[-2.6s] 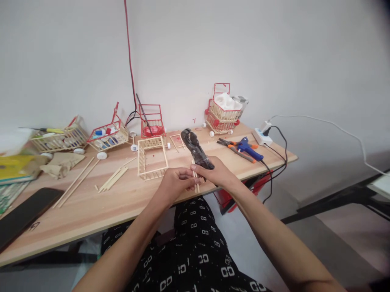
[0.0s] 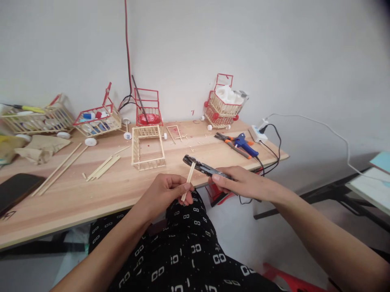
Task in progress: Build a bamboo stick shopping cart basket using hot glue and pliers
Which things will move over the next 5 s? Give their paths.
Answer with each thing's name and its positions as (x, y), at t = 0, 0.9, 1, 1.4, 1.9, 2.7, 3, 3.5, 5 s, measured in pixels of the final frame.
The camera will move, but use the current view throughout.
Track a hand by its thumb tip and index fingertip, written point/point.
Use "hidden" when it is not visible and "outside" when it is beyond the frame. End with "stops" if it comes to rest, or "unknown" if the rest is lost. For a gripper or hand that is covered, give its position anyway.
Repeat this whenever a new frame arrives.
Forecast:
left hand: (195, 186)/(194, 196) (196, 192)/(192, 209) (195, 192)/(193, 209) (196, 194)/(193, 208) (192, 192)/(191, 203) (190, 187)/(191, 199) (189, 185)/(193, 194) (191, 185)/(195, 193) (187, 182)/(191, 189)
right hand: (211, 179)/(221, 189) (212, 185)/(221, 192) (211, 185)/(223, 192) (210, 184)/(224, 192) (206, 179)/(222, 187) (205, 176)/(218, 189) (205, 177)/(219, 187) (206, 177)/(220, 190) (208, 175)/(215, 193)

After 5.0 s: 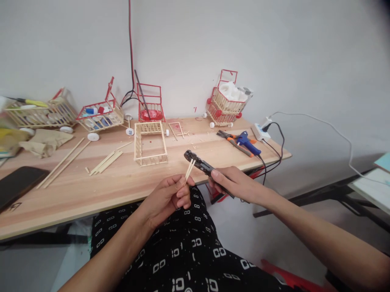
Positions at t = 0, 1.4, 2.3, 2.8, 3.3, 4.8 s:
black cutting pliers: (205, 167) (201, 140) (190, 125) (189, 125) (192, 128) (190, 129)
short bamboo stick: (189, 173) (162, 180) (98, 157) (86, 135) (70, 106) hidden
short bamboo stick: (187, 172) (162, 180) (95, 158) (94, 169) stops
left hand: (189, 178)/(193, 185) (163, 182)/(166, 188) (94, 156)/(95, 161) unknown
right hand: (210, 172)/(216, 189) (196, 145)/(206, 145) (184, 128)/(197, 127) (183, 124)/(196, 127) (189, 125)/(196, 127) (207, 107)/(201, 115)

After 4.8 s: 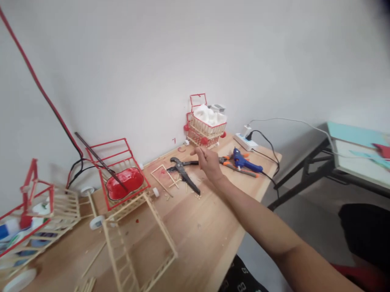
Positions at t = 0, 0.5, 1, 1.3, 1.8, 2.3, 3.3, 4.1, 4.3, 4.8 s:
short bamboo stick: hidden hidden hidden outside (89, 261) (99, 264) (99, 274) (107, 282) stops
blue hot glue gun: (244, 161) (238, 159) (240, 157) (251, 153) (207, 184) (200, 210) (197, 197) (193, 200) stops
right hand: (198, 148)/(192, 156) (239, 154)/(237, 148) (247, 166)/(246, 161) (250, 168)/(246, 173) (201, 233)/(196, 220) (189, 281)/(183, 274) (182, 257)/(184, 261) (178, 264)/(185, 278) (177, 265)/(187, 278) (175, 263)/(193, 277)

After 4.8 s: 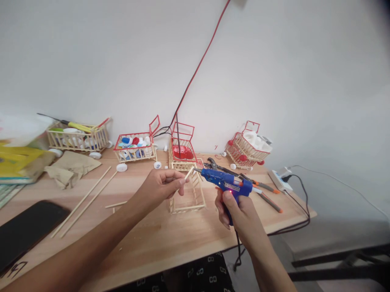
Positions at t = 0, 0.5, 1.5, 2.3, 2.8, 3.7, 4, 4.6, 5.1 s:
short bamboo stick: (186, 177) (188, 179) (175, 175) (175, 175) (176, 176) (170, 167) (173, 166) (177, 170) (193, 182)
blue hot glue gun: (227, 182) (231, 181) (212, 206) (213, 206) (212, 207) (233, 193) (256, 184) (265, 188) (275, 192)
left hand: (188, 180)/(188, 185) (189, 183)/(187, 190) (180, 174)/(179, 178) (180, 174)/(179, 179) (181, 174)/(180, 178) (174, 166)/(174, 169) (176, 167)/(175, 169) (180, 171)/(178, 174) (197, 184)/(192, 188)
right hand: (221, 189)/(221, 210) (226, 189)/(222, 206) (208, 215)/(211, 238) (208, 216)/(213, 237) (207, 216)/(213, 238) (232, 201)/(232, 193) (254, 191)/(257, 186) (263, 192)/(266, 191) (240, 164)/(238, 162)

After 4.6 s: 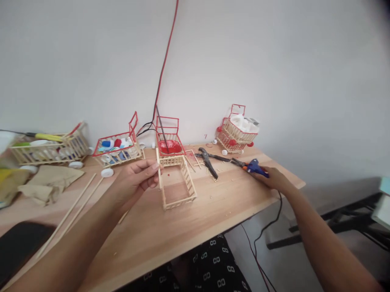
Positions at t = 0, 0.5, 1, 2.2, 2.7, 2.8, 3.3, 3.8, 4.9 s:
short bamboo stick: (159, 167) (178, 176) (190, 187) (192, 195) stops
left hand: (161, 167)/(161, 171) (181, 178)/(178, 182) (185, 192)/(182, 198) (184, 197)/(182, 203) (184, 198)/(183, 203) (184, 199)/(183, 203) (182, 199)/(182, 204) (184, 198)/(182, 205) (191, 196)/(188, 204)
right hand: (255, 173)/(257, 171) (228, 150)/(226, 148) (224, 148)/(221, 146) (219, 151)/(216, 148) (218, 151)/(216, 149) stops

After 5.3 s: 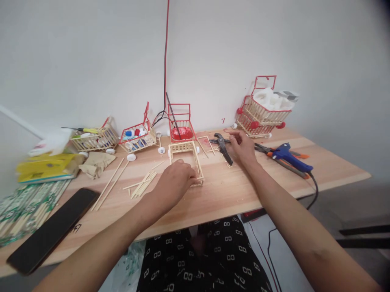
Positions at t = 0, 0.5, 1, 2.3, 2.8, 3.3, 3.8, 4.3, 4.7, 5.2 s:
short bamboo stick: (197, 178) (188, 181) (188, 181) (186, 182) (188, 181) (191, 180) (182, 185) (183, 184) (173, 187) (180, 189)
left hand: (196, 177)/(192, 186) (170, 182)/(172, 179) (173, 186)/(178, 182) (177, 183)/(179, 187) (181, 184)/(185, 180) (187, 182)/(188, 188) (159, 176)/(167, 173) (173, 185)/(180, 184) (165, 191)/(166, 188) (176, 194)/(179, 188)
right hand: (232, 137)/(229, 134) (236, 132)/(231, 131) (201, 180)/(192, 176) (193, 180)/(197, 183) (200, 180)/(197, 178) (200, 179)/(200, 181) (197, 180)/(196, 183) (195, 181)/(191, 178) (178, 188)/(177, 188) (183, 188)/(182, 189)

